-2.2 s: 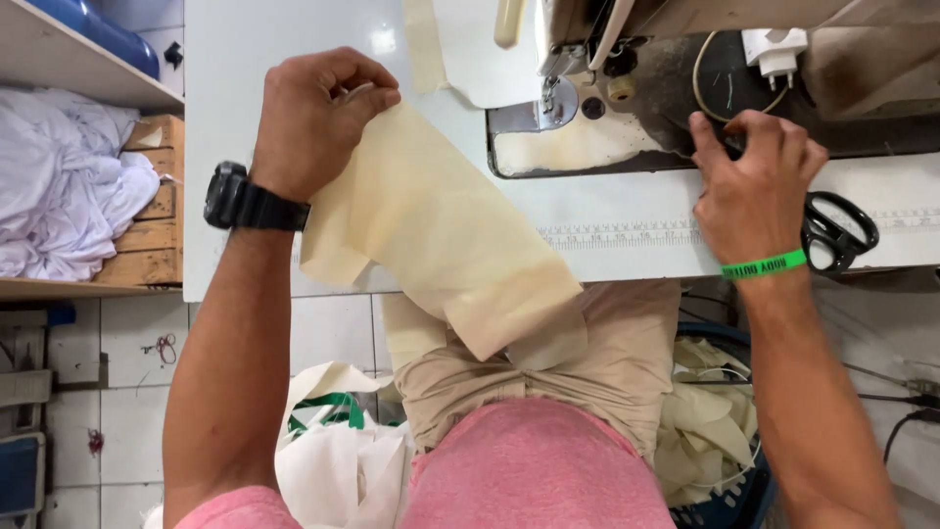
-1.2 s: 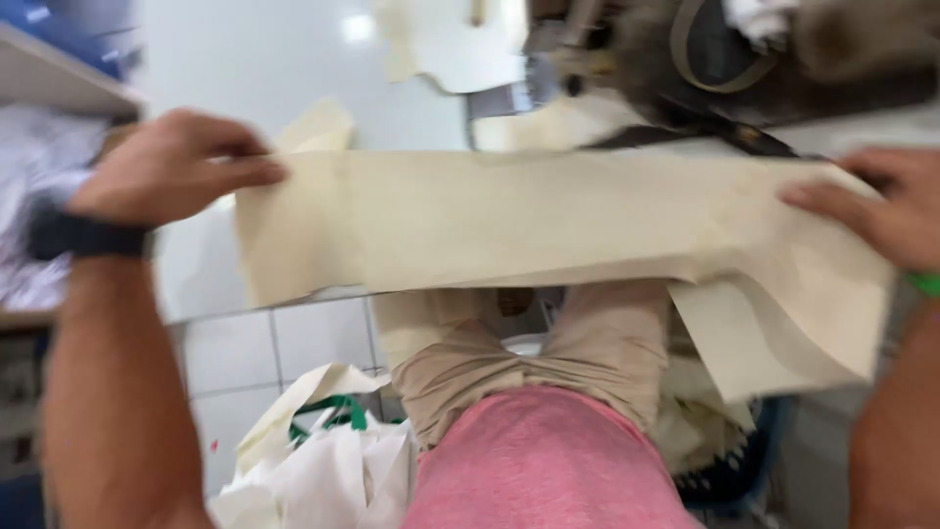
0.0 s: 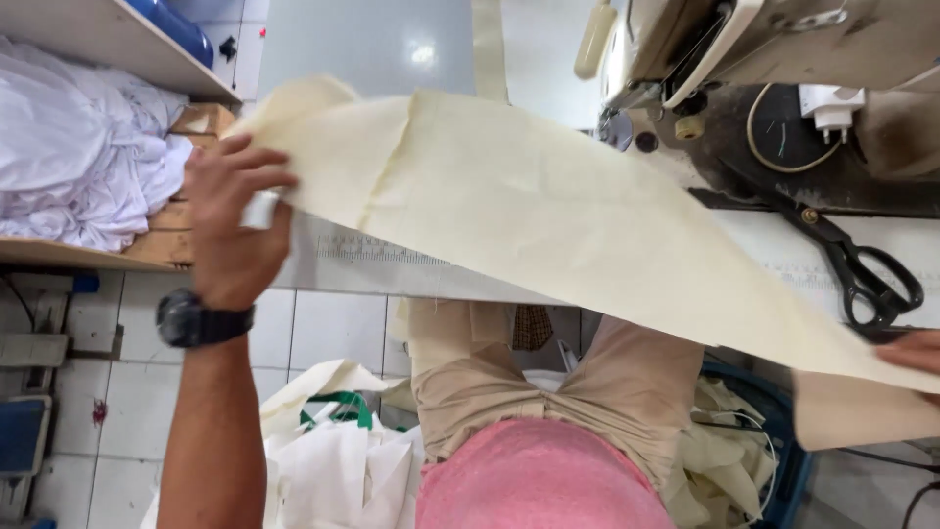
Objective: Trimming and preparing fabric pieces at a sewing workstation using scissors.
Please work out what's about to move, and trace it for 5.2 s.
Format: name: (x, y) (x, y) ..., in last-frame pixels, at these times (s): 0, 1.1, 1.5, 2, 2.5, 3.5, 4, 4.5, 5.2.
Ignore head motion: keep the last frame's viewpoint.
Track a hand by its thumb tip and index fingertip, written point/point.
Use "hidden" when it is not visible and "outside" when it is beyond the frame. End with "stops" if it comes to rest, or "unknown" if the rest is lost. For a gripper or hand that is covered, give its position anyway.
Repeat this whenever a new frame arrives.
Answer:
long cream fabric strip: (543, 213) (502, 265) (548, 327) (567, 313) (584, 311) (574, 307) (580, 307) (585, 316) (586, 312)
black tailor's scissors: (822, 232) (822, 232) (822, 232) (822, 232) (868, 271) (702, 285) (687, 287) (668, 288) (660, 278)
left hand: (277, 197)/(294, 185) (424, 208)/(422, 206) (470, 286)/(467, 267) (541, 243)/(537, 240) (542, 217)/(542, 214) (548, 237)/(556, 233) (566, 246)/(572, 238) (587, 247)/(588, 246) (601, 238)/(595, 236)
right hand: (885, 384)/(866, 341) (615, 349)/(608, 313) (552, 259)/(558, 236) (572, 239)/(582, 195) (756, 200)/(784, 178) (647, 275)/(668, 253) (628, 281)/(647, 256) (618, 282)/(635, 267) (622, 274)/(638, 261)

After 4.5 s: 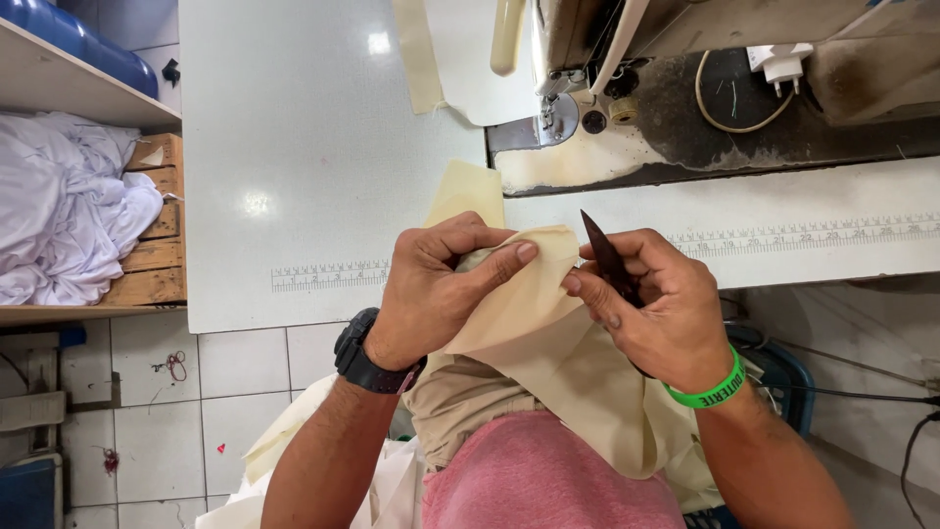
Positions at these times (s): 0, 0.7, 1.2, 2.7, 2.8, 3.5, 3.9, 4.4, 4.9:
left hand: (527, 251)/(530, 247) (538, 241)/(535, 237) (519, 223)/(521, 227) (529, 223)/(532, 233) (533, 225)/(534, 231) (535, 243)/(530, 253) (533, 237)/(526, 250) (525, 231)/(519, 245) (528, 229)/(521, 246)
right hand: (569, 279)/(586, 259) (572, 270)/(587, 254) (570, 267)/(584, 250) (575, 263)/(590, 252) (575, 265)/(593, 254) (576, 278)/(601, 267) (580, 269)/(606, 261) (575, 266)/(601, 256) (580, 253)/(604, 247)

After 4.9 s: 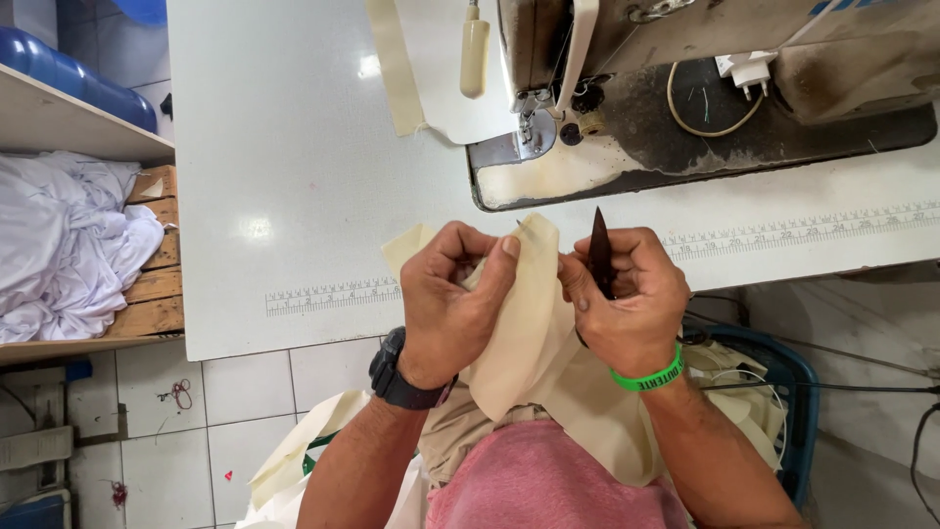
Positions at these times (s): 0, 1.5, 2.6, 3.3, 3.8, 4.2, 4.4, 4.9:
long cream fabric strip: (529, 338) (530, 347) (529, 342) (518, 324) (503, 353) (500, 358) (486, 346) (433, 196)
black tailor's scissors: (602, 269) (623, 289) (617, 320) (597, 325) (540, 302) (523, 293) (526, 262) (603, 195)
left hand: (509, 240)/(505, 256) (515, 281)/(511, 277) (488, 235)/(509, 242) (475, 287)/(478, 268) (461, 342)/(459, 340) (471, 323)/(470, 313) (456, 291)/(466, 281) unknown
right hand: (563, 260)/(587, 253) (547, 299)/(562, 272) (549, 301)/(548, 293) (539, 298)/(525, 272) (475, 298)/(483, 290) (463, 293)/(470, 274) (468, 278)/(469, 249) (548, 150)/(554, 148)

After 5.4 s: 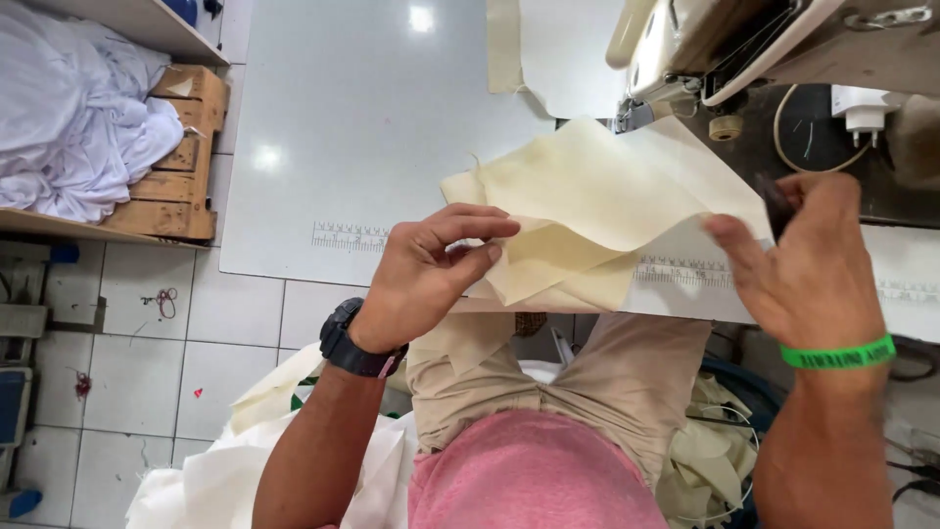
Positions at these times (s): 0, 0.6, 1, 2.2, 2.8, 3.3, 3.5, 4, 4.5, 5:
long cream fabric strip: (602, 206) (600, 194) (593, 199) (604, 198) (607, 193) (599, 196) (600, 202) (582, 208) (585, 207) (596, 201)
black tailor's scissors: (777, 209) (593, 288) (562, 282) (572, 293) (572, 287) (562, 284) (554, 291) (534, 305) (535, 306) (547, 300)
left hand: (497, 249)/(516, 228) (499, 259)/(514, 236) (494, 271)/(508, 248) (505, 280)/(519, 247) (512, 280)/(526, 237) (502, 275)/(493, 192) (500, 267)/(470, 225) (475, 279)/(472, 268) (480, 279)/(479, 272) (495, 276)/(493, 272)
right hand: (716, 218)/(792, 188) (549, 292)/(546, 273) (515, 277)/(514, 267) (521, 285)/(532, 272) (525, 274)/(535, 271) (516, 269)/(520, 270) (509, 274)/(511, 270) (490, 289)/(492, 280) (490, 297)/(494, 290) (506, 292)/(509, 284)

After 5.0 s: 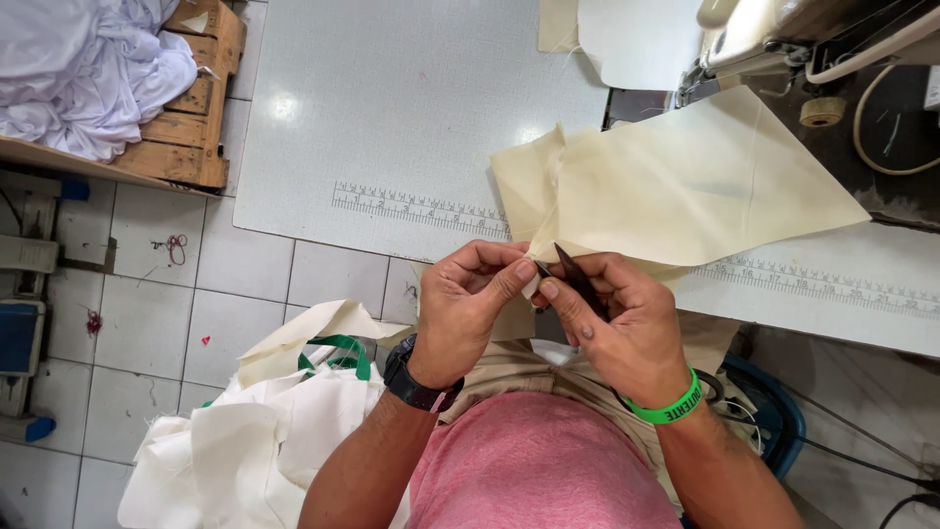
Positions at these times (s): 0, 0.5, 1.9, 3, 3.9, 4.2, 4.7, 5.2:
long cream fabric strip: (654, 188) (666, 183) (672, 197) (672, 200) (665, 202) (674, 207) (692, 200) (680, 207)
black tailor's scissors: (587, 292) (599, 288) (646, 301) (626, 288) (627, 283) (634, 288) (633, 264) (638, 334)
left hand: (531, 261)/(528, 256) (541, 260)/(541, 254) (543, 259)/(532, 234) (526, 255)/(515, 219) (561, 283)/(500, 264) (542, 269)/(506, 268) (545, 274)/(557, 258) (543, 284)/(568, 263)
right hand: (543, 281)/(547, 271) (558, 273)/(561, 266) (595, 271)/(594, 253) (583, 254)/(604, 271) (592, 272)/(586, 270) (582, 264)/(573, 284) (577, 245)/(606, 248) (591, 312)/(618, 301)

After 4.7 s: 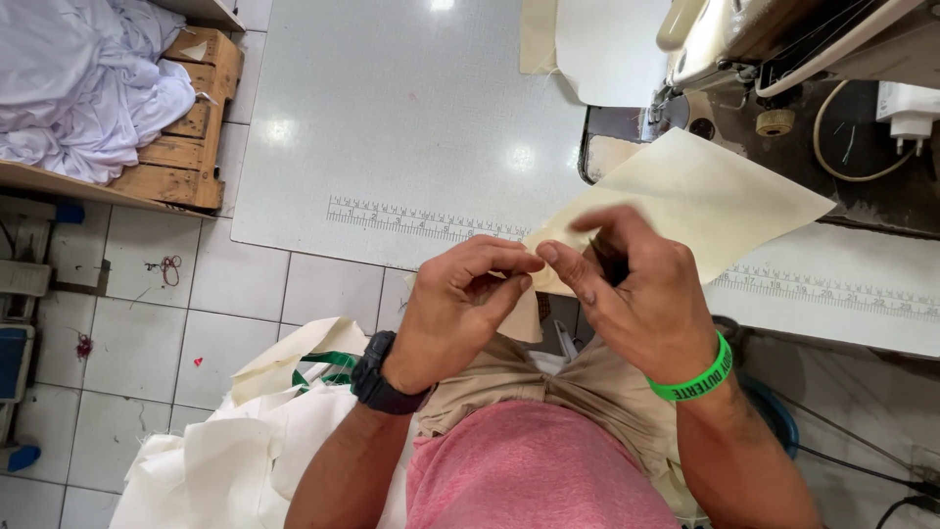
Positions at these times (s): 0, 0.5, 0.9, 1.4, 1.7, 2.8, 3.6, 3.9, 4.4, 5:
long cream fabric strip: (661, 203) (649, 209) (646, 207) (632, 197) (627, 200) (628, 198) (615, 211) (610, 205) (611, 223) (624, 210)
black tailor's scissors: (609, 264) (619, 333) (626, 340) (618, 345) (621, 338) (616, 347) (643, 298) (658, 286) (620, 333) (621, 347)
left hand: (529, 277)/(540, 261) (527, 285)/(549, 264) (541, 292)/(570, 272) (553, 304)/(589, 290) (536, 320)/(595, 277) (539, 337)/(584, 237) (536, 286)/(518, 249) (530, 304)/(552, 301) (531, 288)/(557, 252) (554, 316)/(591, 280)
right hand: (557, 247)/(585, 250) (574, 312)/(599, 302) (577, 320)/(593, 289) (562, 315)/(578, 273) (568, 328)/(572, 285) (572, 316)/(572, 288) (564, 293)/(593, 301) (577, 281)/(620, 252) (580, 350)/(593, 332) (573, 311)/(570, 275)

